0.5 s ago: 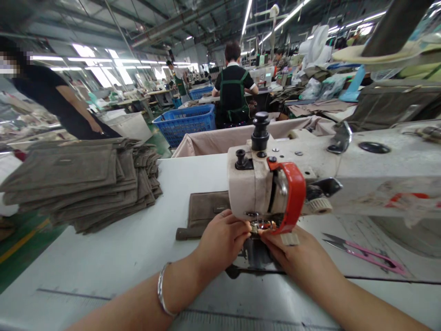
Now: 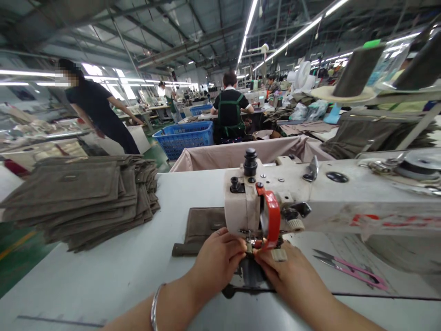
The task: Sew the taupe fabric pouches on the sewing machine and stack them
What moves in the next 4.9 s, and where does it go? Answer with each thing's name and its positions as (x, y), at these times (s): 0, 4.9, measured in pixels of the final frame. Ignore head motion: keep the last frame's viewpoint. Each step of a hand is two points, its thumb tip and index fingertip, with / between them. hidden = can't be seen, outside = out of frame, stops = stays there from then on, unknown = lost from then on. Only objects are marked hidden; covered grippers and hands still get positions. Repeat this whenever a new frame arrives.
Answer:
right hand: (263, 257)/(257, 260) outside

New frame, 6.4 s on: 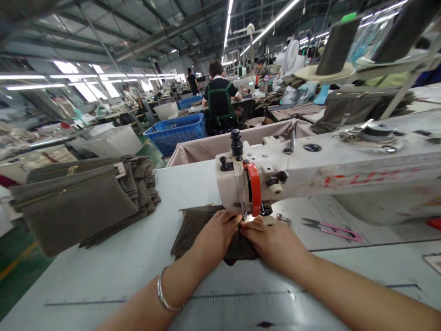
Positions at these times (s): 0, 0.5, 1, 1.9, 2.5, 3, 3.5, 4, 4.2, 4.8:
taupe fabric pouch: (207, 230) (201, 238) (202, 238) (201, 234) (204, 230) (205, 232) (203, 235) (221, 230) (207, 219) (214, 225)
left hand: (237, 232)/(246, 223) (239, 240)/(251, 229) (242, 237)/(251, 231) (241, 241)/(250, 229) (234, 251)/(249, 234) (242, 246)/(253, 236) (249, 253)/(257, 244) (226, 245)/(233, 222) (231, 244)/(238, 232) (247, 253)/(254, 254)
right hand: (250, 239)/(240, 238) (253, 243)/(244, 248) (253, 243)/(250, 251) (259, 245)/(251, 252) (267, 246)/(257, 248) (255, 262)/(255, 269) (256, 268)/(257, 278) (255, 259)/(249, 263) (257, 261)/(248, 266) (263, 259)/(259, 266)

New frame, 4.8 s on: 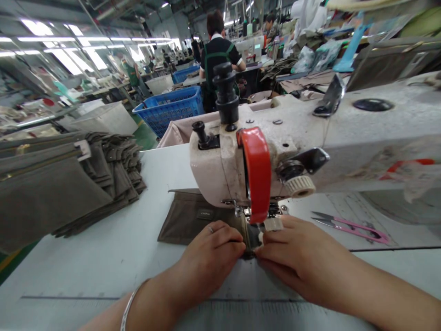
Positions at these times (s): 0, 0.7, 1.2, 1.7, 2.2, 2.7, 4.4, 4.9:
taupe fabric pouch: (203, 217) (202, 215) (202, 217) (201, 213) (195, 198) (195, 192) (225, 236) (219, 248)
left hand: (242, 252)/(250, 252) (244, 245)/(248, 247) (245, 250)/(251, 253) (241, 247)/(249, 249) (238, 222)/(245, 226) (233, 213)/(239, 212) (223, 254)/(206, 229) unknown
right hand: (261, 260)/(255, 266) (262, 259)/(258, 263) (260, 258)/(252, 262) (261, 258)/(244, 255) (259, 241)/(247, 230) (258, 239)/(247, 227) unknown

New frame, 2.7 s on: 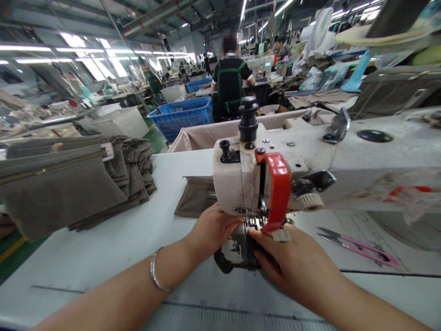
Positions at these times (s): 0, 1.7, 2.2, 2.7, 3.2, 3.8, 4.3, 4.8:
taupe fabric pouch: (203, 198) (230, 243) (224, 254) (216, 268) (222, 268) (222, 260) stops
left hand: (239, 221)/(245, 221) (228, 262)/(211, 235) unknown

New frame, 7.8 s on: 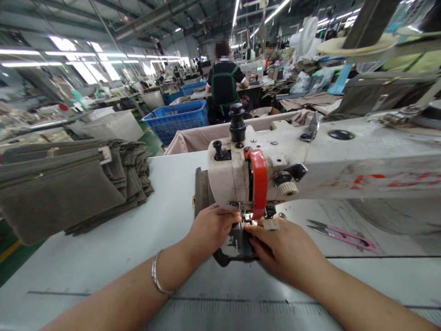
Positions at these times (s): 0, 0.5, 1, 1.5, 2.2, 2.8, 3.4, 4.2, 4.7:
taupe fabric pouch: (205, 195) (199, 248) (198, 256) (199, 247) (202, 216) (202, 209) (204, 214) (202, 209) (201, 208)
left hand: (234, 219)/(242, 221) (250, 328)/(247, 262) (247, 296)/(255, 266) (247, 290)/(257, 266) (242, 247)/(251, 233) (232, 236)/(238, 230) (246, 243)/(250, 240) (243, 226)/(247, 228) (241, 223)/(246, 225)
right hand: (257, 239)/(247, 231) (263, 240)/(248, 236) (266, 245)/(248, 236) (266, 246)/(246, 237) (267, 241)/(249, 232) (264, 230)/(267, 236) (265, 239)/(246, 231) (259, 233)/(248, 232) (257, 228)/(250, 229)

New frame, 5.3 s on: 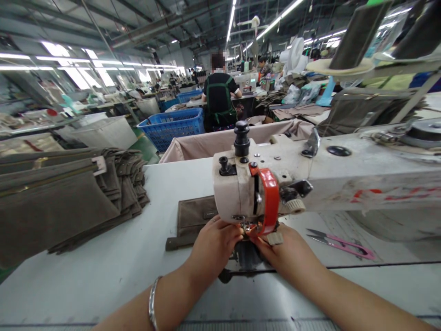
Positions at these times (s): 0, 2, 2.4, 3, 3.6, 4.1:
taupe fabric pouch: (54, 206) (19, 221) hidden hidden hidden hidden
left hand: (241, 233)/(245, 235) (30, 228)/(42, 211) unknown

